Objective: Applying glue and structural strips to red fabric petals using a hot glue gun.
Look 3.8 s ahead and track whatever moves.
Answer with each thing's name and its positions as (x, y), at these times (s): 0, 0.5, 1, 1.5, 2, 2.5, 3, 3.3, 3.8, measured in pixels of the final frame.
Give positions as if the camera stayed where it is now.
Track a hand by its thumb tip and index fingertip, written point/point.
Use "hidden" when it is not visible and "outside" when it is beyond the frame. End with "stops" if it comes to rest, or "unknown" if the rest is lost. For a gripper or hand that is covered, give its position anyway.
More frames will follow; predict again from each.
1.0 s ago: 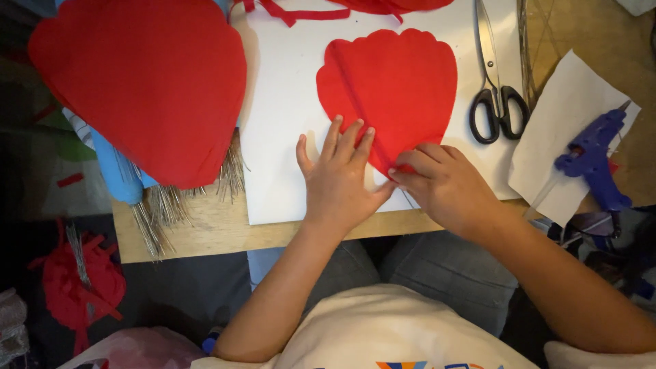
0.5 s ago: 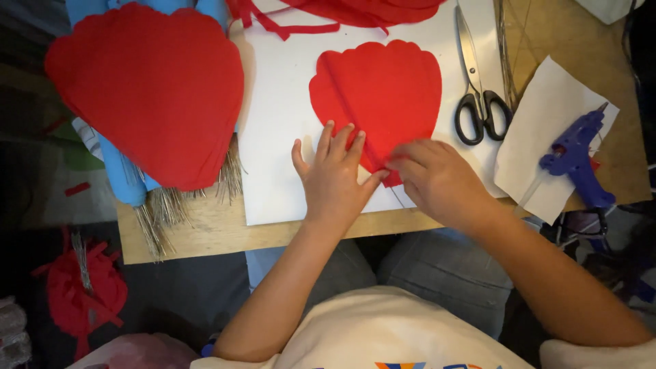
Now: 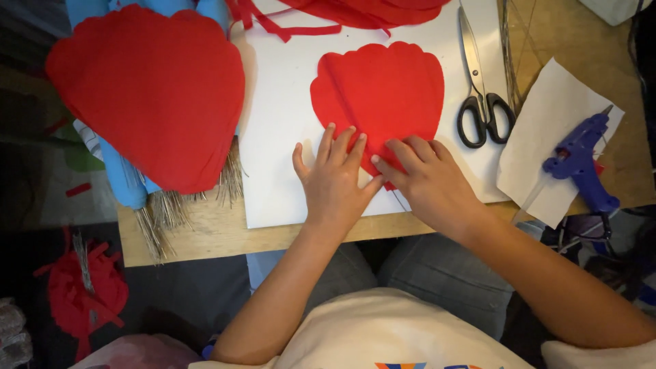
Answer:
left hand: (383, 177)/(363, 138) (392, 184)/(365, 137) (386, 182)/(363, 139) (368, 182)/(378, 162) (378, 187)/(384, 162) (381, 186)/(386, 162) (381, 187)/(388, 153) (380, 188)/(382, 149) (380, 187)/(381, 150)
right hand: (394, 180)/(382, 161) (392, 169)/(375, 148) (401, 183)/(386, 169) (452, 195)/(454, 194) (420, 187)/(414, 185) (401, 180)/(403, 179) (395, 180)/(401, 185) (394, 186)/(398, 177) (397, 175)/(400, 169)

